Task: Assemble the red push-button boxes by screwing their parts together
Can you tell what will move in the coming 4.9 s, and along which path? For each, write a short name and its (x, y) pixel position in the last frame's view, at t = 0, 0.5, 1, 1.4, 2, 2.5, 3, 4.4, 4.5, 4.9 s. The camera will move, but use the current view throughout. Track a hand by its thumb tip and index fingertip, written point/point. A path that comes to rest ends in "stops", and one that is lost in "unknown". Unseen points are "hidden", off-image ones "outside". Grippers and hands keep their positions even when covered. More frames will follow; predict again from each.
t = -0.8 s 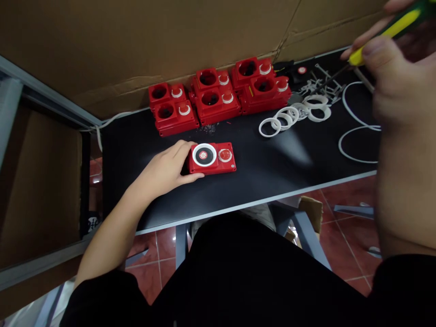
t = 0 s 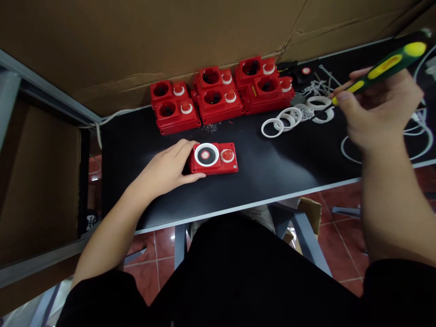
green and yellow screwdriver: (371, 76) (361, 72) (366, 71) (357, 75) (383, 56) (280, 60) (267, 93) (260, 105) (260, 105) (253, 109)
red push-button box with white ring and black disc: (215, 158) (215, 158) (215, 158) (215, 158) (215, 157) (204, 145) stops
left hand: (200, 173)/(198, 150) (200, 174)/(198, 150) (201, 174)/(199, 151) (201, 174)/(199, 151) (201, 173)/(197, 149) (196, 162)/(185, 140) (198, 164)/(185, 140) stops
right hand: (309, 105)/(340, 81) (311, 98)/(339, 76) (304, 93)/(340, 74) (302, 95)/(339, 77) (340, 76)/(380, 47) (252, 80)/(254, 75) (240, 116)/(239, 108) (231, 140)/(232, 121) (231, 141)/(231, 121) (227, 144)/(228, 129)

